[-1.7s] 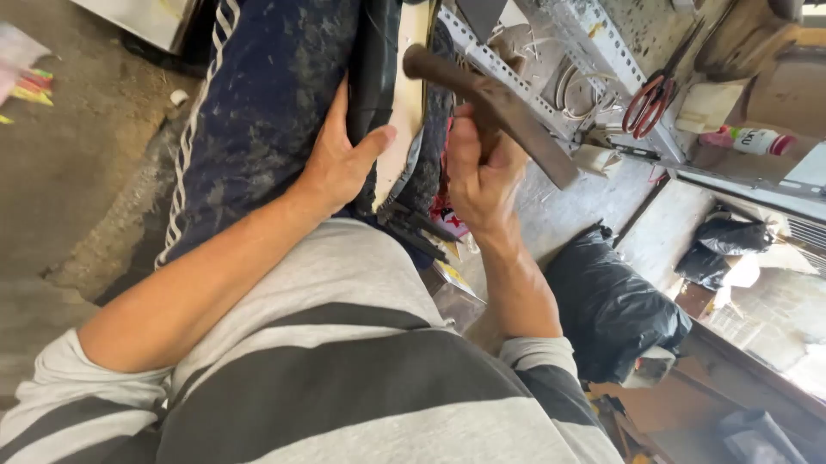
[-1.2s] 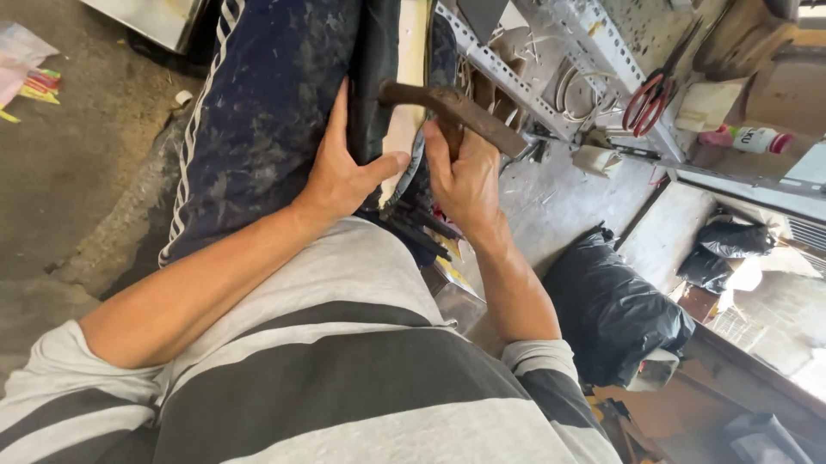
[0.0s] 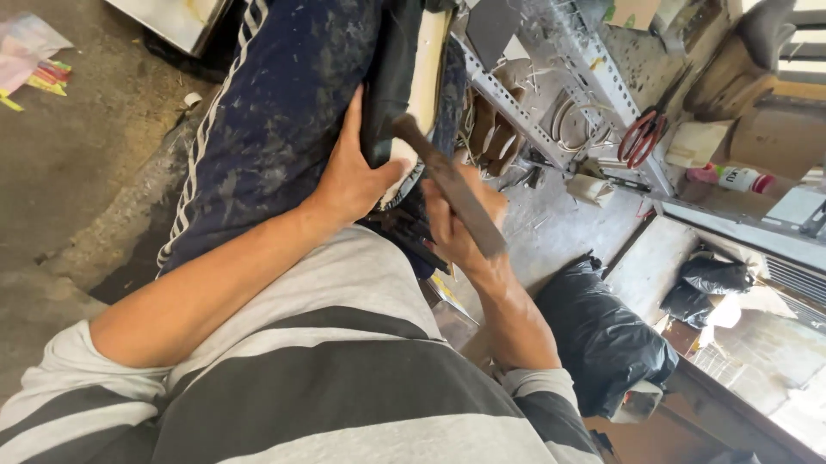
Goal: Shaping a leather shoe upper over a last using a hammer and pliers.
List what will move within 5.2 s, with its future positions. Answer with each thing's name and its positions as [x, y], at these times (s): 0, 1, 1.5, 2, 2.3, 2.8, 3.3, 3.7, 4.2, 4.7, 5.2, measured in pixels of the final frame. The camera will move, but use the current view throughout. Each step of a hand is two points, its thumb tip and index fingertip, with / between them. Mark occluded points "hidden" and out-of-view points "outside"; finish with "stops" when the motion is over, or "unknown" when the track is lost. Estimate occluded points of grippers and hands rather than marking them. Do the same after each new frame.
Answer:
black leather shoe on a last: [408, 93] [395, 87] [390, 72] [379, 70] [388, 75] [387, 88] [398, 90] [412, 100] [425, 89] [486, 141] [441, 164]
cobbler's hammer with wooden handle: [445, 178] [465, 163] [388, 144] [407, 131] [435, 138] [520, 159] [550, 142] [601, 132] [635, 122] [658, 58] [646, 92]
left hand: [404, 159]/[359, 82] [363, 126]/[355, 64] [359, 121]/[350, 60] [354, 121]/[344, 58] [352, 118]/[346, 56] [352, 130]/[345, 71] [354, 135]/[348, 82] [353, 159]/[356, 118] [398, 129]/[395, 35] [461, 189]/[517, 99] [427, 201]/[384, 124]
right hand: [433, 188]/[431, 177] [435, 163]/[433, 157] [389, 143]/[405, 134] [407, 138]/[418, 134] [421, 137]/[433, 147] [471, 154]/[467, 158] [492, 143]/[497, 127] [553, 135]/[541, 146] [588, 117]/[584, 120] [621, 71]/[637, 57] [456, 174]/[461, 166]

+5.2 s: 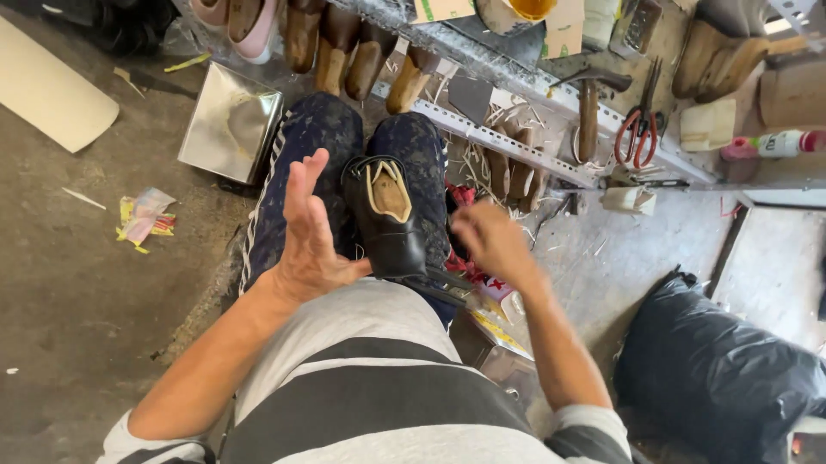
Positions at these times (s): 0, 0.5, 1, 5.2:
black leather shoe on a last: [386, 217] [359, 143] [373, 141] [392, 145]
metal pincer pliers: [441, 286] [434, 281] [394, 221] [408, 148]
left hand: [399, 249]/[315, 200] [328, 176]/[296, 130] [353, 174]/[350, 140] [385, 137]/[350, 142]
right hand: [455, 225]/[458, 217] [454, 271]/[410, 274] [389, 240]/[387, 234] [417, 182]/[429, 150]

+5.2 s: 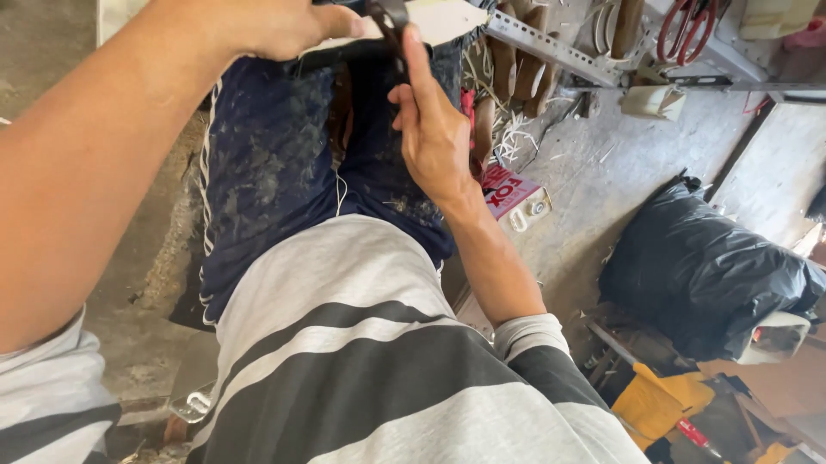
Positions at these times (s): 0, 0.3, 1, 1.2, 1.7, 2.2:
black leather shoe on a last: [374, 28] [378, 12] [364, 29] [353, 21] [364, 34] [372, 19]
metal pincer pliers: [398, 39] [426, 46] [346, 118] [348, 104] [347, 122] [377, 87]
left hand: [364, 15]/[318, 24] [361, 15]/[306, 17] [281, 90]/[301, 13] [277, 84]/[295, 4] [298, 79]/[307, 8] [313, 33]/[270, 30]
right hand: [410, 88]/[427, 42] [407, 89]/[416, 39] [358, 146]/[350, 118] [362, 133]/[368, 115] [363, 143]/[366, 135] [379, 128]/[402, 69]

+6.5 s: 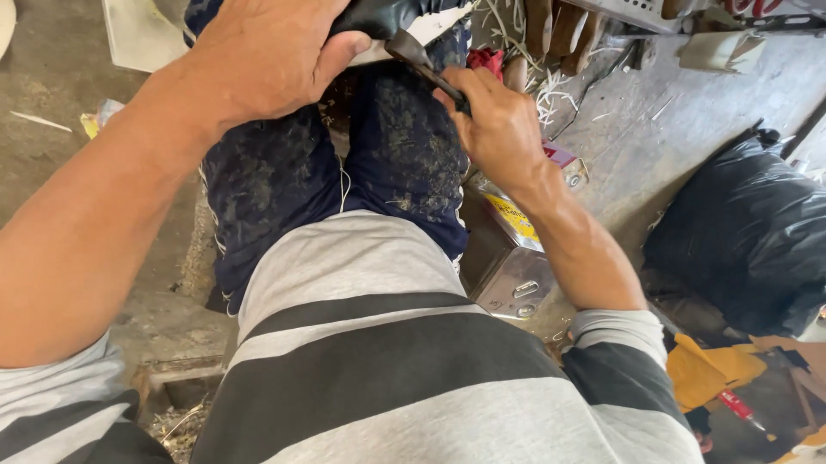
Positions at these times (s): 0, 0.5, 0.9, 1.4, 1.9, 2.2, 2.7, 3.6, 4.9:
black leather shoe on a last: hidden [376, 27] [394, 23] [380, 47] [350, 53] [353, 60] [343, 63] stops
cobbler's hammer with wooden handle: [674, 8] [674, 8] [674, 8] [674, 8] outside [565, 90] [511, 100] [476, 69] [317, 144]
metal pincer pliers: [426, 70] [411, 104] [431, 82] [424, 214] stops
right hand: [438, 95]/[445, 84] [423, 132]/[434, 121] [448, 111]/[454, 97] [448, 201]/[449, 181] outside [527, 95]/[520, 78] [468, 98]/[460, 92] [441, 72]/[443, 70] [326, 143]/[346, 144]

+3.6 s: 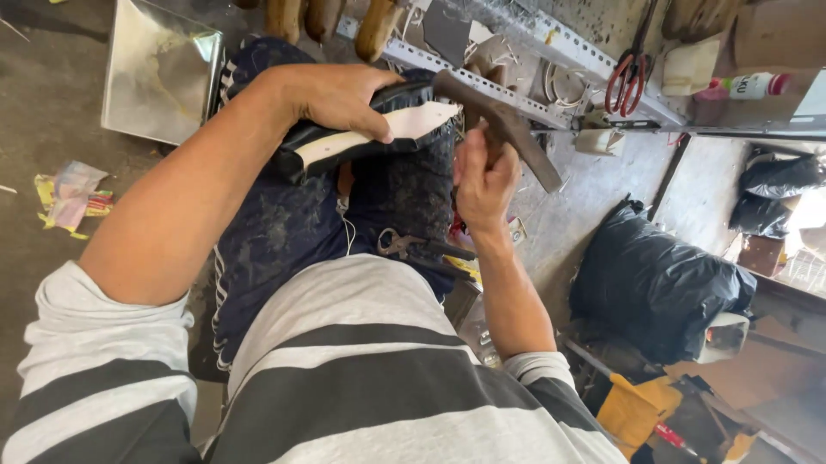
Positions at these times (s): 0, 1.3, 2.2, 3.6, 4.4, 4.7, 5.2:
black leather shoe on a last: [368, 126] [375, 125] [391, 148] [395, 176] [407, 151] [402, 149] [400, 153]
cobbler's hammer with wooden handle: [497, 126] [377, 177] [530, 166] [503, 137] [490, 179] [469, 205] [519, 184]
left hand: [389, 137]/[403, 100] [387, 56]/[394, 79] [391, 182]/[374, 135] [410, 199]/[392, 166] [412, 182]/[383, 138] [406, 177]/[376, 131] [403, 180]/[373, 136]
right hand: [461, 132]/[457, 133] [369, 182]/[378, 186] [494, 176]/[484, 168] [461, 149]/[479, 165] [456, 187]/[460, 174] [438, 208]/[440, 209] [486, 182]/[485, 174]

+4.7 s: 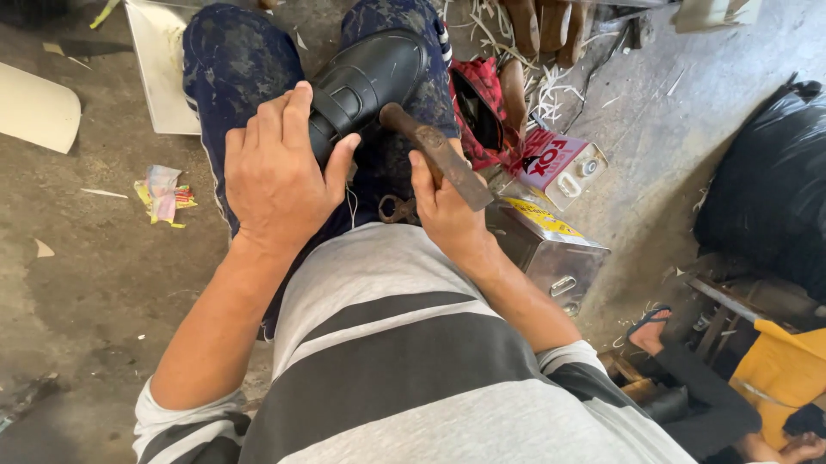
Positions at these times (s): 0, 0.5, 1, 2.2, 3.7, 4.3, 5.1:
black leather shoe on a last: [348, 98] [349, 103] [341, 98] [332, 115] [291, 110] [312, 116] [315, 114]
cobbler's hammer with wooden handle: [435, 152] [474, 115] [491, 91] outside outside stops
left hand: [354, 132]/[302, 85] [354, 136]/[301, 92] [356, 135]/[301, 92] [361, 185]/[368, 169] [213, 132]/[249, 67] [294, 170]/[337, 117] [298, 166]/[340, 121]
right hand: [415, 158]/[424, 158] [457, 117]/[463, 105] [456, 96]/[462, 77] outside [393, 59]/[397, 14] [384, 60]/[394, 12] [386, 60]/[395, 11]

